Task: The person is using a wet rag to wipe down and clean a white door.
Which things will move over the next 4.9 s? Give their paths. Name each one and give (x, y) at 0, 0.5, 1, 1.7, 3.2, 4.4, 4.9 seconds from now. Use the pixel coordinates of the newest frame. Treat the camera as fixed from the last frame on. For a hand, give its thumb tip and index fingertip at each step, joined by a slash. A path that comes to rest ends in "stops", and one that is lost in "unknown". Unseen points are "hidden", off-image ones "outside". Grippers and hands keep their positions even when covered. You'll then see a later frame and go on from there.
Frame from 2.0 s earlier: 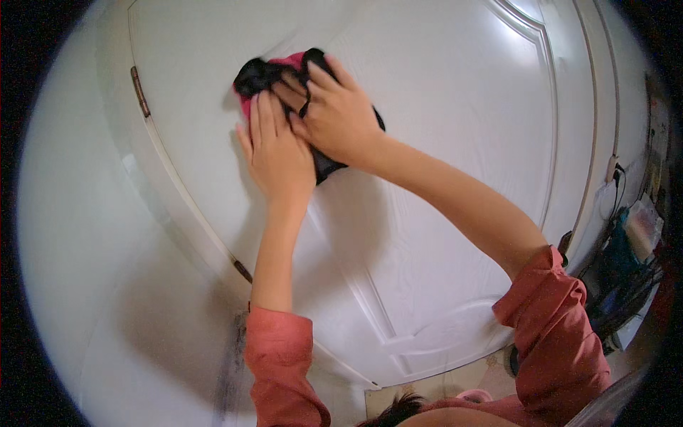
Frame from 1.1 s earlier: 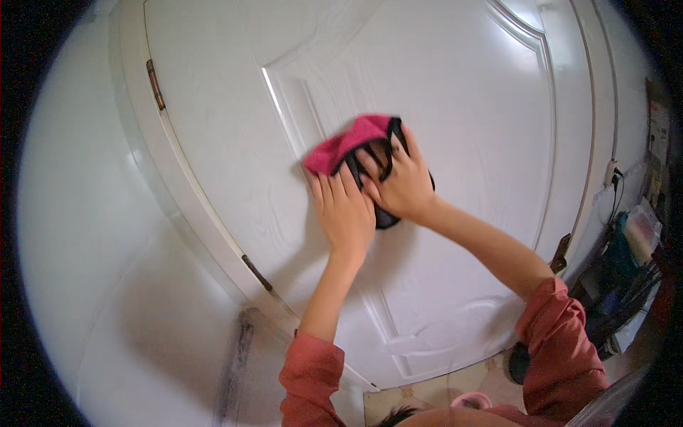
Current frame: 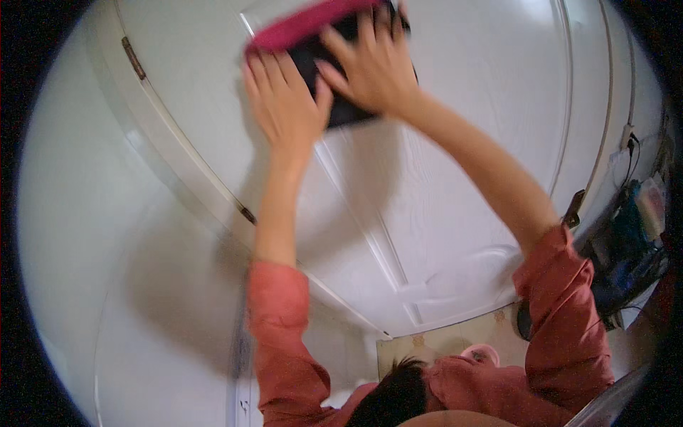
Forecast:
pink and black rag: (326, 56) (300, 19) (306, 55) (310, 68) (329, 115) (380, 186) (392, 205)
left hand: (320, 78)/(280, 46) (286, 21)/outside (309, 78)/(292, 54) (299, 57)/(276, 35) (322, 115)/(295, 91) (379, 204)/(363, 195) (388, 221)/(375, 213)
right hand: (320, 65)/(324, 32) (288, 7)/outside (307, 71)/(309, 42) (294, 47)/(315, 12) (323, 103)/(335, 65) (376, 195)/(388, 177) (382, 216)/(397, 202)

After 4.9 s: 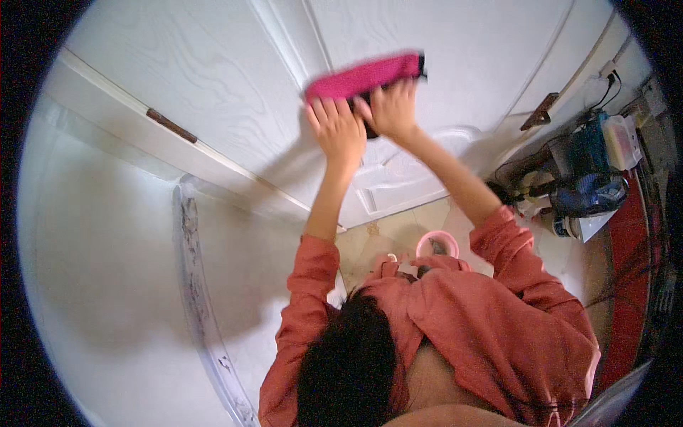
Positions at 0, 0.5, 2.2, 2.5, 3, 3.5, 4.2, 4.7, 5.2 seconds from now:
pink and black rag: (363, 88) (355, 63) (372, 141) (366, 144) (362, 114) (345, 119) (348, 128) (344, 94) (330, 114)
left hand: (357, 107)/(339, 97) (353, 80)/(325, 67) (370, 152)/(357, 145) (368, 157)/(354, 148) (356, 129)/(344, 115) (346, 138)/(337, 120) (349, 139)/(341, 125) (345, 108)/(338, 95) (334, 122)/(325, 109)
right hand: (350, 101)/(369, 84) (344, 79)/(362, 43) (364, 156)/(374, 132) (362, 163)/(374, 141) (352, 129)/(373, 105) (345, 140)/(351, 111) (347, 144)/(353, 121) (345, 106)/(362, 80) (337, 122)/(345, 102)

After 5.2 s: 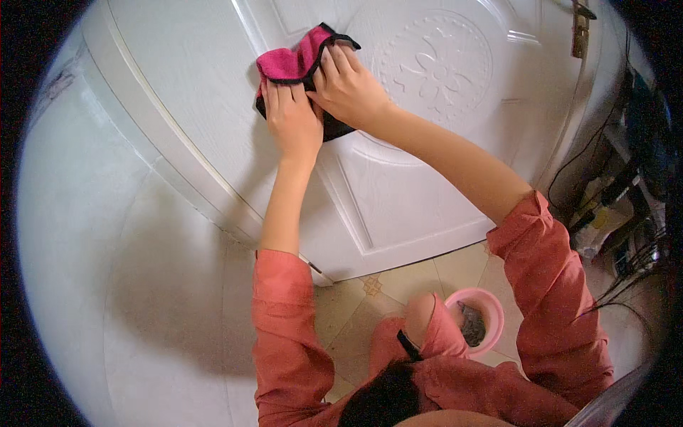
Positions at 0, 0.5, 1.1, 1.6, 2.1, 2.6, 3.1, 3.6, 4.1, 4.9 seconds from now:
pink and black rag: (306, 77) (330, 82) (370, 158) (365, 162) (367, 166) (372, 184) (380, 223) (374, 213) (376, 235) (403, 243)
left hand: (313, 91)/(298, 65) (332, 101)/(316, 84) (371, 175)/(359, 158) (368, 173)/(355, 153) (366, 182)/(354, 168) (379, 189)/(370, 168) (384, 234)/(378, 221) (384, 228)/(370, 212) (389, 237)/(379, 230) (422, 241)/(410, 240)
right hand: (316, 91)/(326, 65) (330, 103)/(358, 70) (366, 180)/(390, 158) (365, 187)/(378, 162) (368, 189)/(388, 169) (373, 199)/(377, 176) (383, 238)/(392, 230) (383, 227)/(390, 221) (396, 239)/(394, 235) (423, 239)/(409, 234)

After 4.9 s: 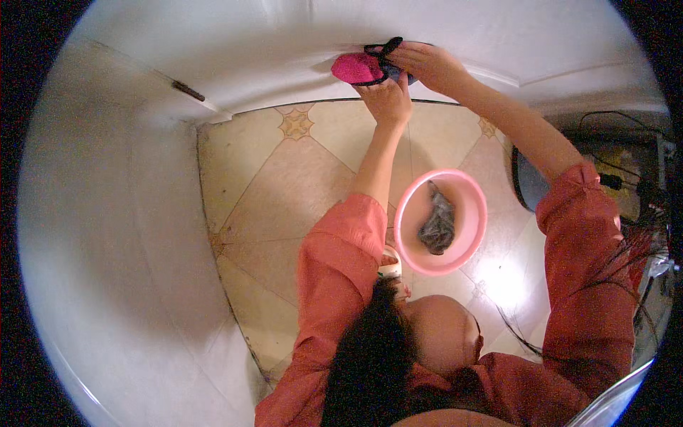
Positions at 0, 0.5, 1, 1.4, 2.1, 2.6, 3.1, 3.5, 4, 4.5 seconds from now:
pink and black rag: (376, 66) (300, 67) (318, 74) (349, 76) (331, 85) (391, 89) (399, 95) hidden hidden hidden
left hand: (410, 75)/(388, 65) (356, 54)/(309, 49) (369, 64)/(328, 53) (383, 74)/(351, 63) (367, 80)/(335, 78) (411, 94)/(394, 88) (411, 112)/(405, 95) unknown
right hand: (416, 71)/(393, 55) (339, 69)/(311, 57) (352, 74)/(315, 71) (374, 75)/(338, 70) (367, 80)/(329, 81) (413, 86)/(383, 81) (433, 116)/(418, 92) unknown

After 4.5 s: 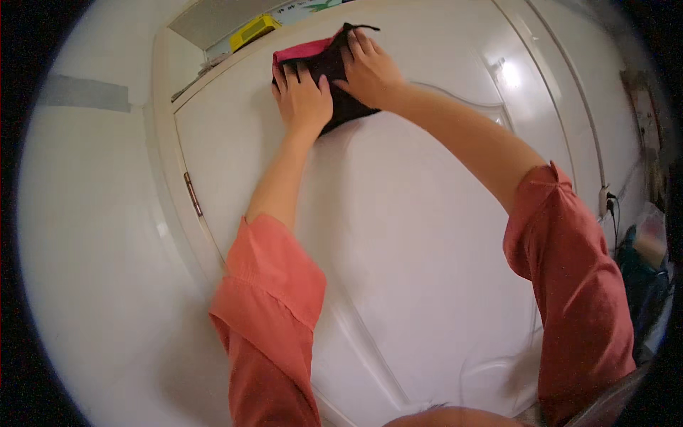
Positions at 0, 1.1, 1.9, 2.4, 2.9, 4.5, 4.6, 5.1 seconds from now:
pink and black rag: (329, 77) (332, 58) (357, 102) (386, 140) (397, 176) (399, 214) (399, 221) (434, 316)
left hand: (325, 76)/(301, 57) (321, 49)/(303, 34) (358, 107)/(344, 87) (387, 152)/(375, 139) (402, 191)/(390, 175) (391, 203)/(379, 181) (399, 230)/(388, 214) (433, 329)/(426, 313)
right hand: (338, 78)/(348, 41) (321, 40)/(337, 19) (355, 97)/(357, 78) (385, 145)/(384, 119) (398, 182)/(401, 159) (386, 195)/(399, 161) (393, 223)/(407, 195) (427, 326)/(439, 303)

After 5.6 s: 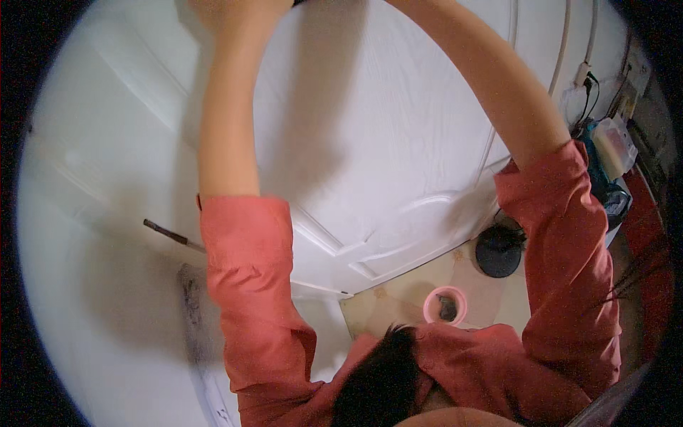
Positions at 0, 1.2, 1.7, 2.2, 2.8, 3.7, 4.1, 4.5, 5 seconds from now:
pink and black rag: hidden hidden hidden (354, 138) (379, 168) (383, 187) (363, 136) (386, 186) (383, 174)

